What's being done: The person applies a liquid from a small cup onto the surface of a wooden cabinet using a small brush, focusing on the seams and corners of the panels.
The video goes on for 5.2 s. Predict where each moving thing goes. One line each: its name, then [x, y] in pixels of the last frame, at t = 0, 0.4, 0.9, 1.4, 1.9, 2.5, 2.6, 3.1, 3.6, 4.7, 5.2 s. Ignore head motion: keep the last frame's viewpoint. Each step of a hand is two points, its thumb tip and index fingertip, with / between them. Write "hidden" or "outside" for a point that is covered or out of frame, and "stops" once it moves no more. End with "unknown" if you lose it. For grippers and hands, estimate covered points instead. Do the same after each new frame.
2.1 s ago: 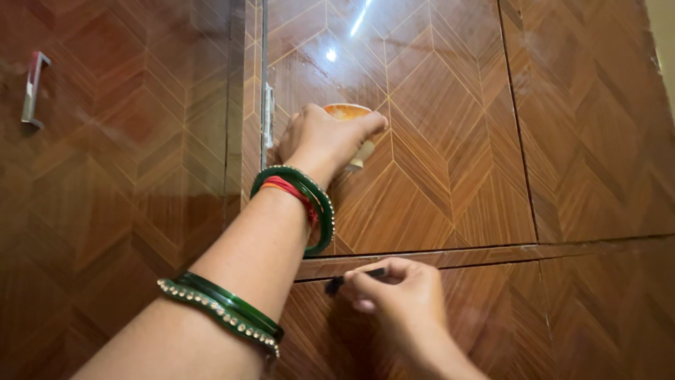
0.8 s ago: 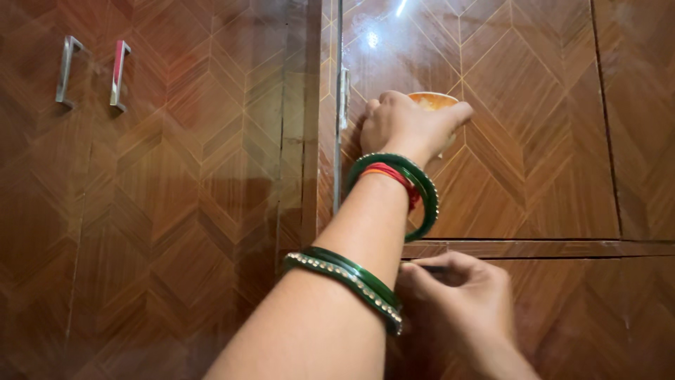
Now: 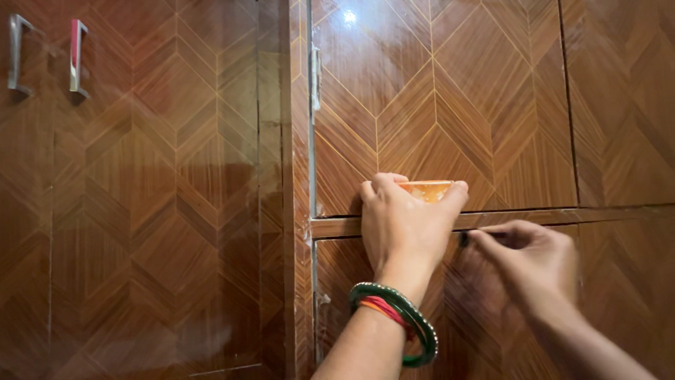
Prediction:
small black brush: [487, 237] [502, 238] [530, 238] [450, 257] [584, 189] [433, 174] [437, 175] [467, 161] [502, 203] [526, 279] [506, 286]
left hand: [461, 182]/[399, 180] [462, 186]/[401, 186] [463, 190]/[404, 189] [463, 190]/[404, 189] [463, 195]/[405, 189] [463, 206]/[405, 193] [466, 205]/[406, 192] [462, 201]/[404, 192] [464, 196]/[402, 189] [464, 199]/[397, 184] [463, 200]/[394, 184]
right hand: [477, 234]/[484, 233] [502, 236]/[503, 235] [522, 242]/[529, 239] [428, 261]/[429, 257] [578, 191]/[580, 190] [435, 198]/[447, 192] [439, 199]/[447, 194] [464, 166]/[466, 165] [507, 201]/[504, 195] [510, 273]/[517, 273] [503, 287]/[503, 284]

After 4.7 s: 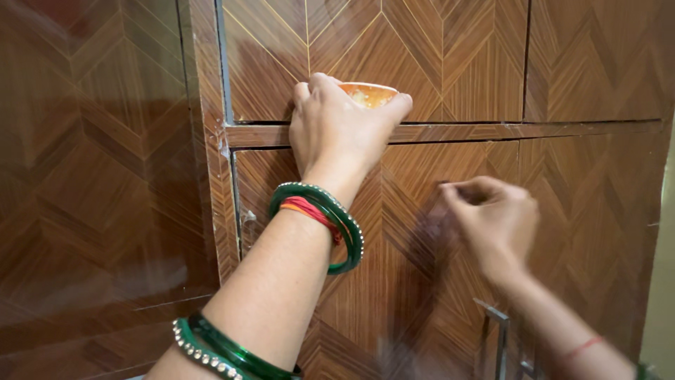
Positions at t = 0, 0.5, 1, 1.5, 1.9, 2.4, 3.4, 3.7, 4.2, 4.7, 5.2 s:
small orange and white cup: [367, 103] [365, 103] [369, 106] [374, 111] [375, 123] [369, 124] [361, 132] [366, 131] [373, 128] [365, 139] [363, 141]
small black brush: [462, 190] [443, 199] [475, 192] [396, 213] [501, 210] [480, 211] [435, 211] [421, 184] [516, 165] [346, 35] [535, 111]
left hand: [403, 99]/[333, 87] [402, 101]/[330, 87] [402, 101]/[334, 91] [406, 101]/[340, 98] [409, 107]/[347, 105] [408, 109]/[345, 113] [405, 123]/[341, 115] [406, 124]/[343, 117] [410, 123]/[349, 109] [403, 125]/[338, 117] [406, 123]/[343, 125]
right hand: [448, 186]/[454, 185] [440, 199]/[441, 198] [465, 191]/[468, 191] [379, 224]/[382, 216] [489, 208]/[494, 210] [331, 273]/[338, 265] [417, 208]/[430, 214] [418, 184]/[432, 185] [503, 155]/[516, 162] [338, 34]/[355, 31] [518, 107]/[533, 115]

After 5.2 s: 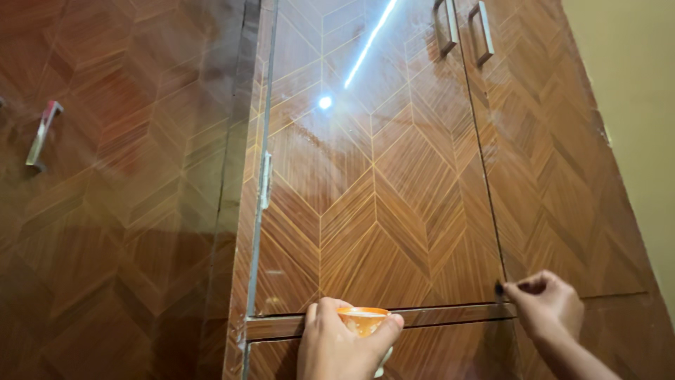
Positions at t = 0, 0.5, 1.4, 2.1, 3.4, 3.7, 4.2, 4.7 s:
small orange and white cup: [362, 327] [357, 324] [362, 329] [370, 331] [488, 293] [495, 280] [510, 270] [507, 269]
small black brush: [517, 287] [383, 291] [454, 300] [376, 287] [556, 231] [544, 305] [623, 330] [516, 330]
left hand: [398, 316]/[345, 307] [397, 313]/[347, 312] [399, 316]/[343, 308] [402, 336]/[352, 317] [521, 286]/[479, 295] [530, 277]/[493, 282] [541, 269]/[496, 273] [539, 269]/[479, 264]
right hand: [500, 282]/[516, 290] [379, 293]/[395, 295] [448, 302]/[463, 305] [367, 300]/[382, 288] [554, 239]/[558, 235] [548, 304]/[550, 303] [607, 324]/[620, 333] [507, 328]/[511, 327]

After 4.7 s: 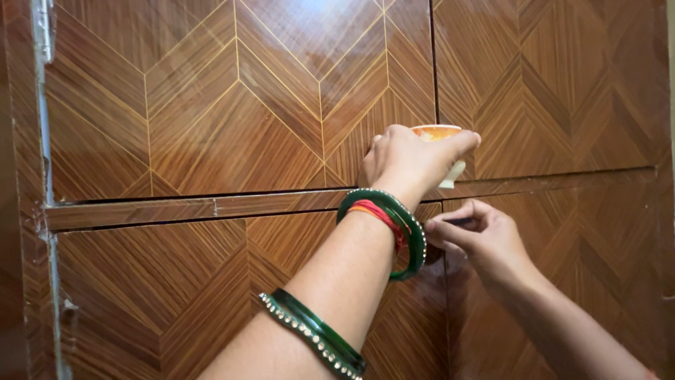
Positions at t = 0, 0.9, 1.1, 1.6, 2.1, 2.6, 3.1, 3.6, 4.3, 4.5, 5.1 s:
small orange and white cup: [437, 146] [432, 155] [432, 149] [437, 159] [434, 158] [438, 160] [437, 162] [440, 160] stops
small black brush: [451, 223] [486, 226] [471, 224] [628, 242] [461, 254] [626, 257] [480, 270] [655, 277] [485, 250] [538, 259] [496, 211]
left hand: [473, 138]/[409, 144] [473, 150]/[408, 150] [476, 145]/[415, 152] [476, 155]/[406, 150] stops
right hand: [441, 221]/[448, 219] [473, 227]/[484, 225] [466, 224]/[483, 226] [609, 233]/[607, 240] [461, 252]/[472, 251] [607, 251]/[626, 265] [474, 268]/[488, 270] [635, 272]/[652, 281] [480, 249]/[491, 250] [533, 258]/[544, 261] [491, 212]/[499, 210]

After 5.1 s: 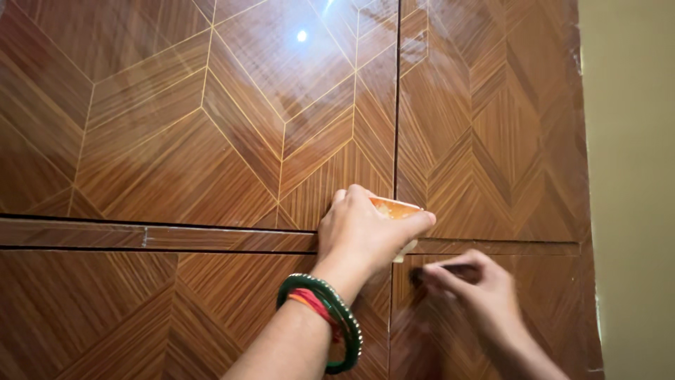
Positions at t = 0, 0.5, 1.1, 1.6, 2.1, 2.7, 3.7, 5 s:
small orange and white cup: [394, 217] [392, 220] [393, 221] [392, 224] [395, 224] [392, 224] [257, 169] [106, 163]
small black brush: [443, 271] [525, 262] [487, 253] [548, 257] [512, 250] [500, 260] [467, 327] [222, 199]
left hand: [428, 221]/[366, 203] [431, 221]/[374, 212] [433, 225]/[373, 216] [432, 228]/[371, 214] [434, 233]/[371, 212] [430, 229]/[369, 210] [295, 167]/[283, 177] [129, 151]/[129, 147]
right hand: [438, 272]/[446, 271] [518, 259]/[528, 261] [475, 254]/[483, 255] [539, 253]/[548, 256] [498, 250]/[508, 251] [492, 261]/[498, 264] [455, 324]/[464, 327] [211, 212]/[215, 196]

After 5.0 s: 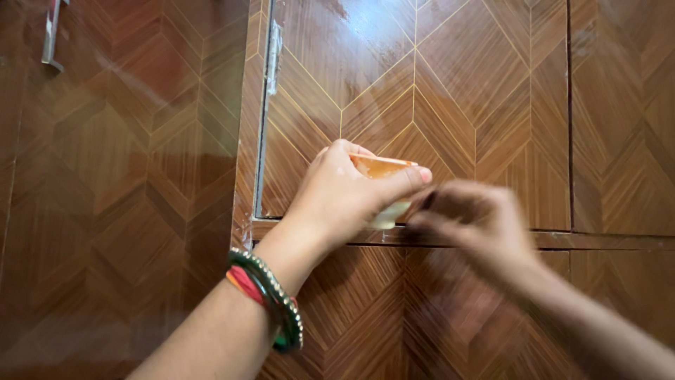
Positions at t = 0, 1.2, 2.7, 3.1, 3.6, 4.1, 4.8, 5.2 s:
small orange and white cup: [380, 179] [365, 130] [380, 141] [383, 141] [382, 146] stops
small black brush: [430, 203] [444, 205] hidden [381, 262] [537, 273] [407, 263] [570, 260] [423, 270]
left hand: [427, 172]/[377, 163] [408, 120]/[389, 135] [420, 140]/[361, 136] [421, 142]/[357, 132] [420, 146]/[357, 134] [422, 149]/[355, 131] stops
right hand: [423, 215]/[422, 200] [441, 202]/[456, 180] unknown

